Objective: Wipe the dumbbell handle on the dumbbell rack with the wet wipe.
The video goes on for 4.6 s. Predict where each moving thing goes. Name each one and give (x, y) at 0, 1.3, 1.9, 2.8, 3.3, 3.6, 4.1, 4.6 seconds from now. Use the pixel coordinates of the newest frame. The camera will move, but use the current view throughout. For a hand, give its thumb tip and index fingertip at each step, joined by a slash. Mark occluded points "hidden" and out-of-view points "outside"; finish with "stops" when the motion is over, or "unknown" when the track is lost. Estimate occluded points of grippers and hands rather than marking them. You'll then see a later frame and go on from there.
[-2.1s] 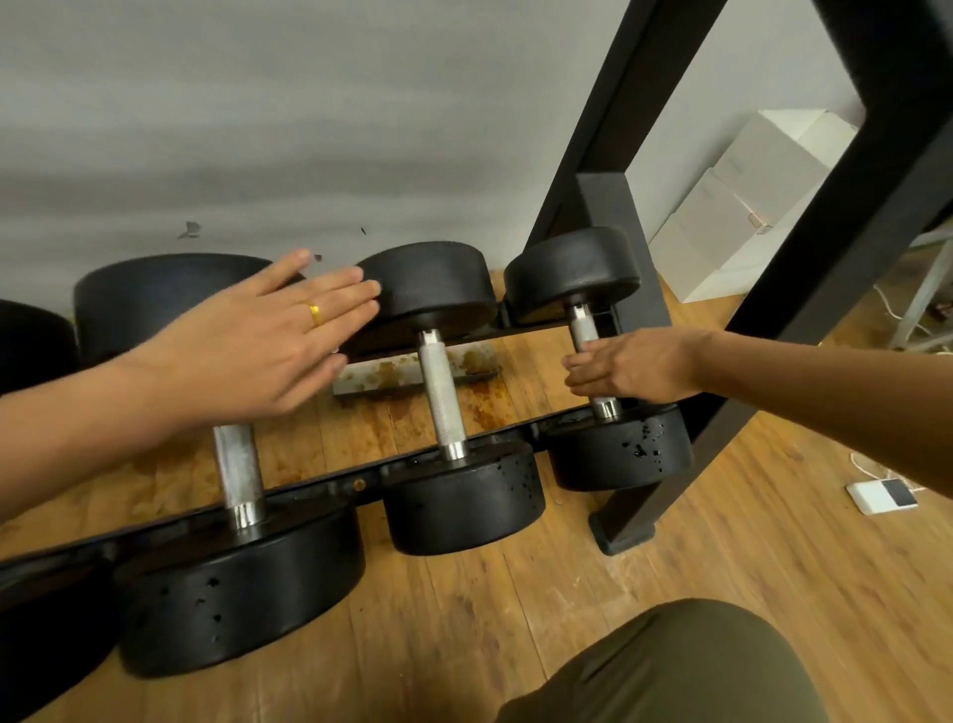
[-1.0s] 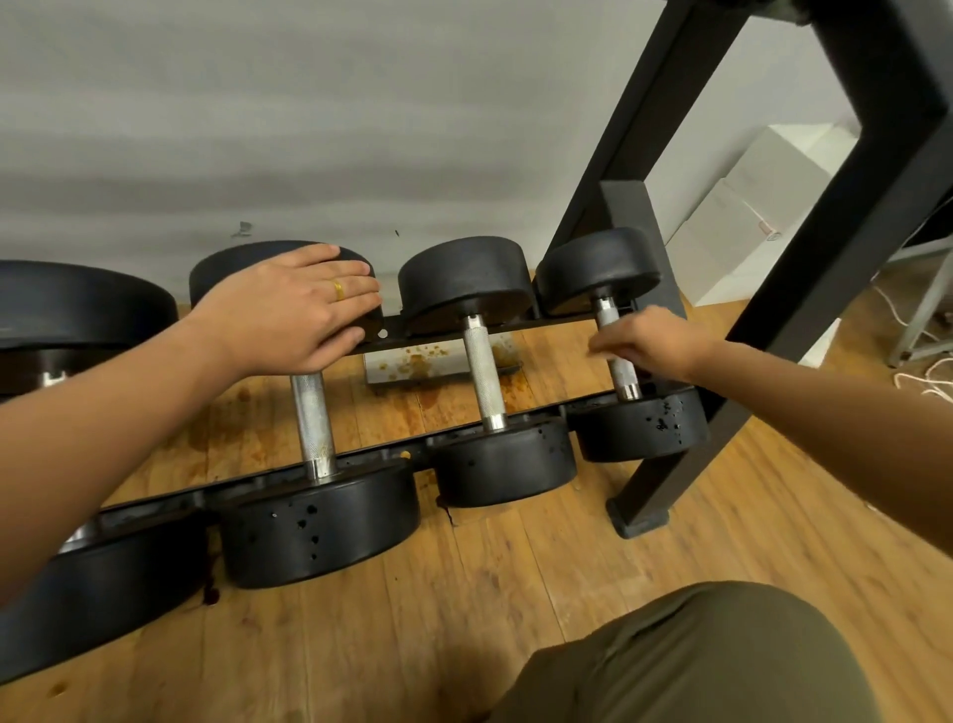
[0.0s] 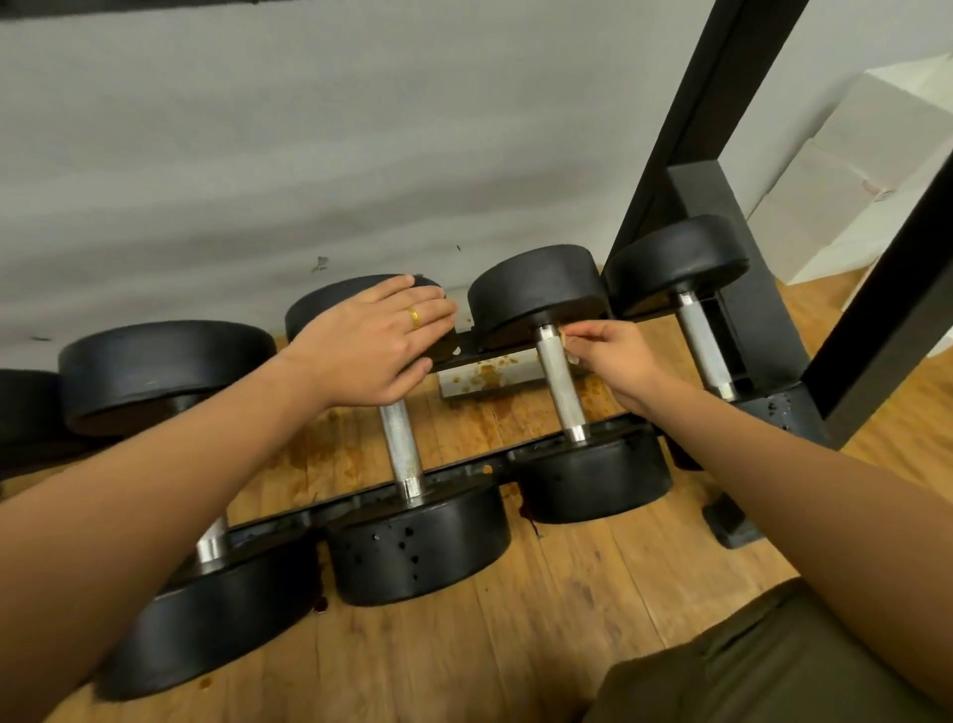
small stained wet wipe: (569, 347) (582, 382) (601, 422) (578, 371) (596, 419) (595, 416) (568, 342) (576, 378)
right hand: (565, 341)/(557, 331) (575, 375)/(563, 363) (592, 415)/(582, 406) (572, 370)/(567, 359) (588, 417)/(585, 406) (586, 411)/(582, 403) (562, 339)/(562, 330) (570, 377)/(571, 370)

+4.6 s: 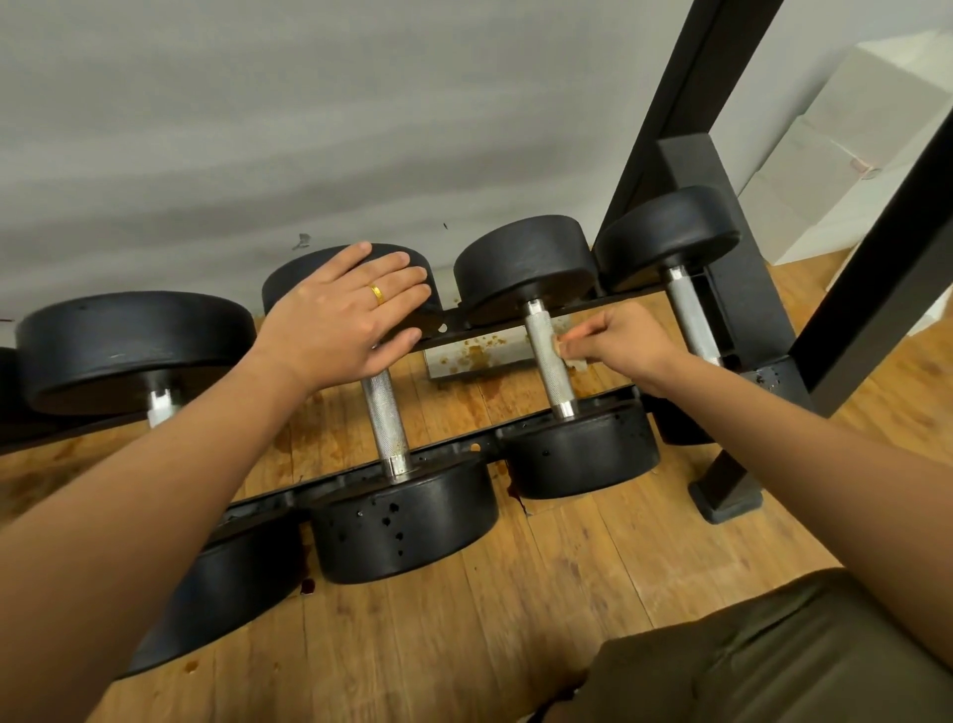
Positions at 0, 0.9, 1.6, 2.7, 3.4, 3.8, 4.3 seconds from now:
small stained wet wipe: (566, 353) (568, 347) (553, 340) (548, 311) (542, 336) (567, 404) (529, 334)
right hand: (560, 352)/(561, 346) (567, 352)/(567, 343) (552, 346)/(551, 338) (545, 317)/(546, 302) (545, 341)/(542, 333) (568, 404)/(561, 397) (604, 358)/(538, 338)

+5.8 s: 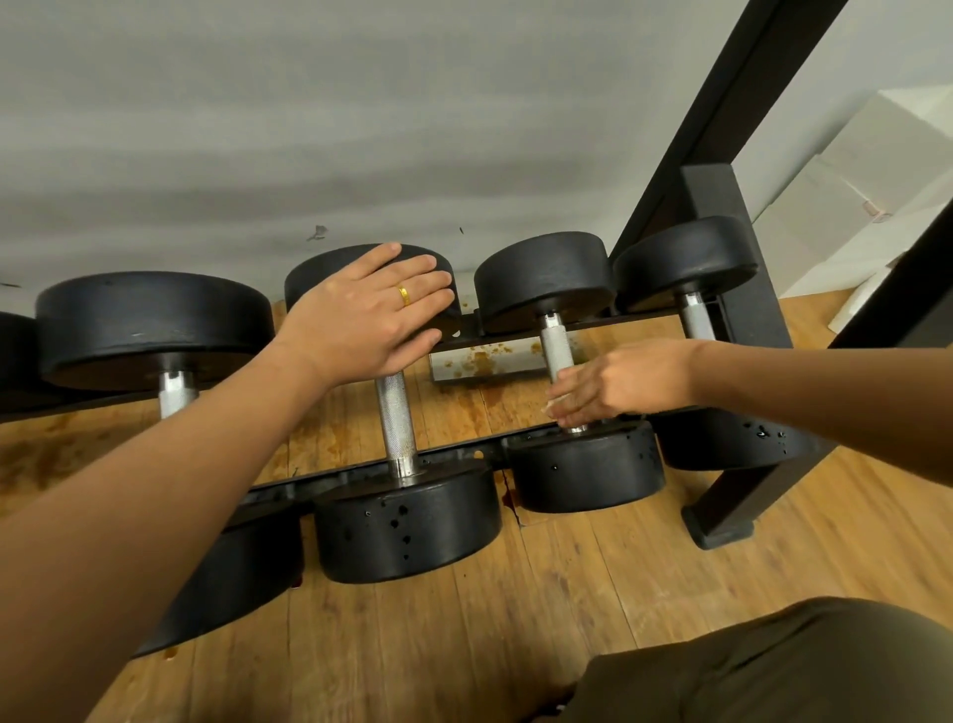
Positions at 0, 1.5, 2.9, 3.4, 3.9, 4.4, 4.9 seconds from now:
small stained wet wipe: (552, 405) hidden (489, 367) (423, 356) (413, 347) (409, 349) (409, 364)
left hand: (438, 321)/(442, 278) (438, 322)/(442, 280) (292, 390)/(311, 312) (133, 416)/(146, 312) (151, 426)/(151, 311) stops
right hand: (602, 402)/(555, 412) (590, 407)/(551, 418) (510, 359)/(479, 357) (434, 352)/(425, 333) (418, 341)/(419, 331) (393, 347)/(403, 344) (403, 357)/(405, 346)

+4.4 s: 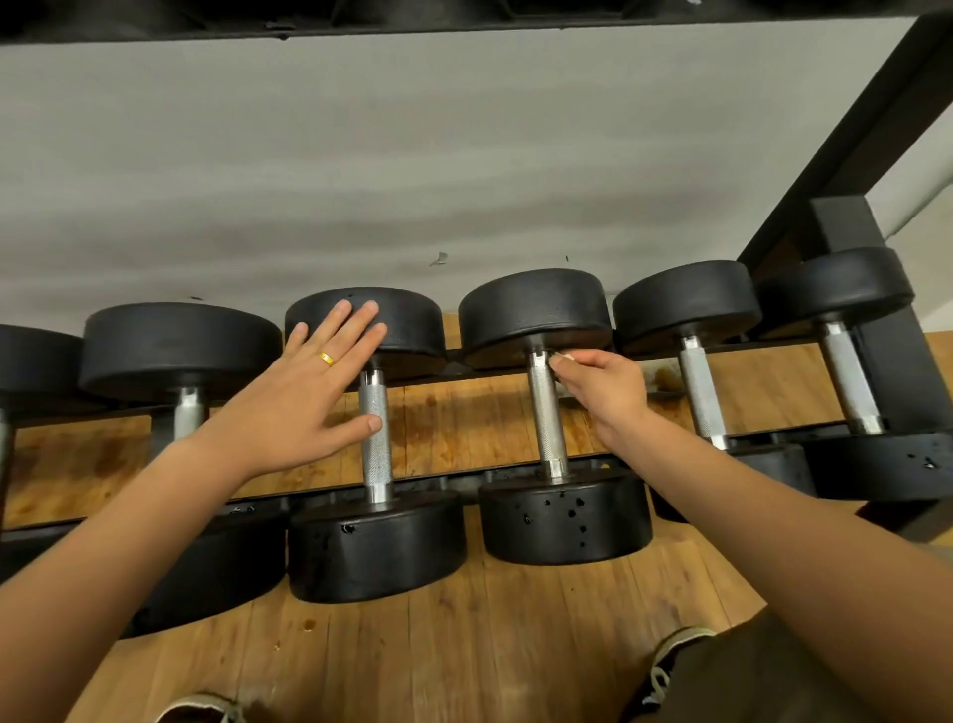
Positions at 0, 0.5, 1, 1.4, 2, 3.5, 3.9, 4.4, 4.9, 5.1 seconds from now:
small stained wet wipe: (561, 362) (558, 376) (561, 375) (561, 376) (560, 377) (582, 459) (582, 458) (567, 397) (570, 438) (578, 462)
left hand: (384, 416)/(380, 320) (382, 416)/(380, 320) (381, 361)/(399, 309) (383, 346)/(401, 312) stops
right hand: (547, 360)/(555, 357) (554, 369)/(553, 360) (561, 363)/(556, 361) (559, 363)/(551, 358) (556, 361)/(548, 360) (571, 446)/(568, 441) (572, 444)/(568, 438) (565, 387)/(561, 381) (570, 437)/(568, 423) (577, 460)/(571, 446)

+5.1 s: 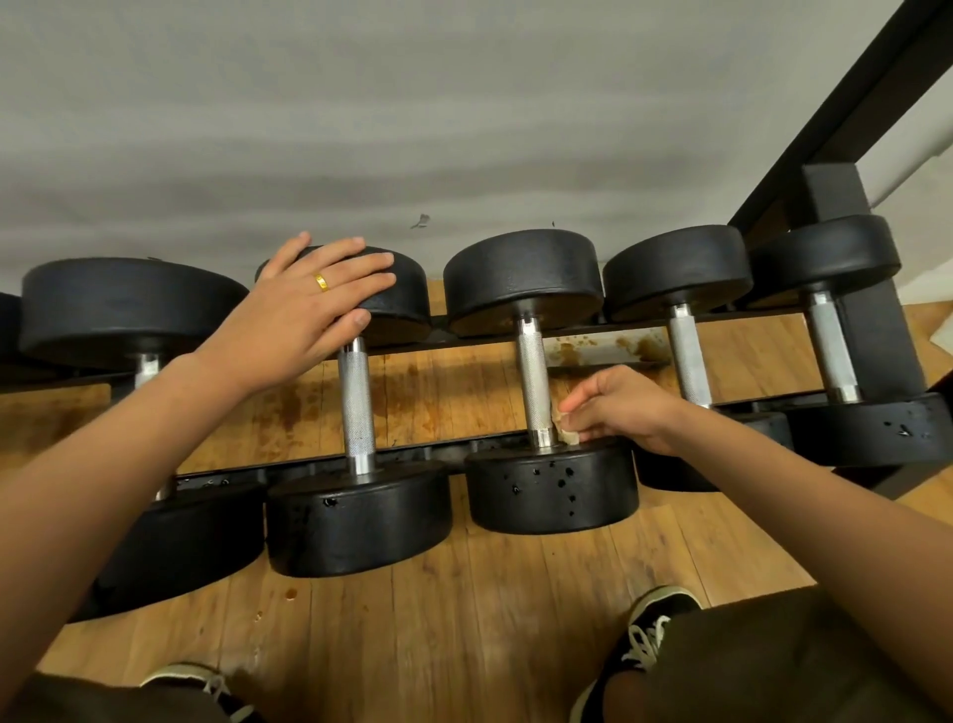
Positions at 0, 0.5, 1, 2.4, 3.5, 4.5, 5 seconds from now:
small stained wet wipe: (566, 431) (544, 337) (550, 357) (557, 363) (549, 421) (536, 342) (541, 379)
right hand: (565, 429)/(560, 415) (541, 326)/(541, 322) (544, 349)/(543, 347) (556, 358)/(557, 354) (545, 415)/(551, 411) (534, 335)/(533, 336) (535, 378)/(536, 376)

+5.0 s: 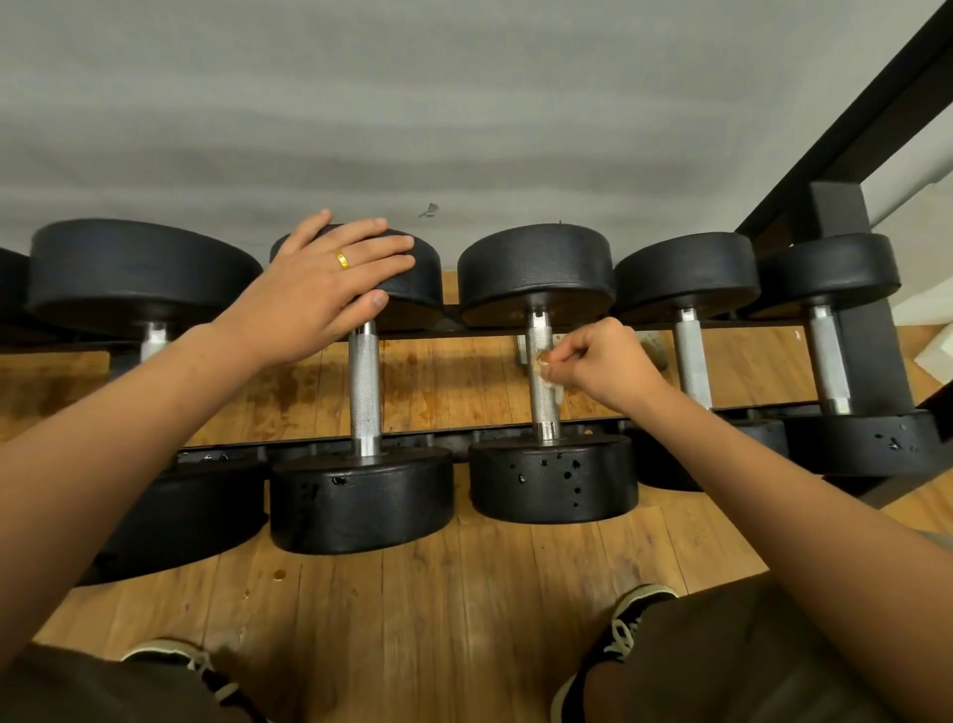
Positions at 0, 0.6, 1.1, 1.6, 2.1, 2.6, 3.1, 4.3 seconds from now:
small stained wet wipe: (549, 373) (541, 333) (519, 340) (523, 338) (518, 380) (515, 348) (517, 377) hidden
right hand: (544, 371)/(545, 369) (571, 350)/(538, 331) (579, 353)/(525, 339) (582, 355)/(530, 338) (578, 394)/(529, 388) (572, 360)/(520, 348) (570, 392)/(524, 388) (592, 400)/(522, 407)

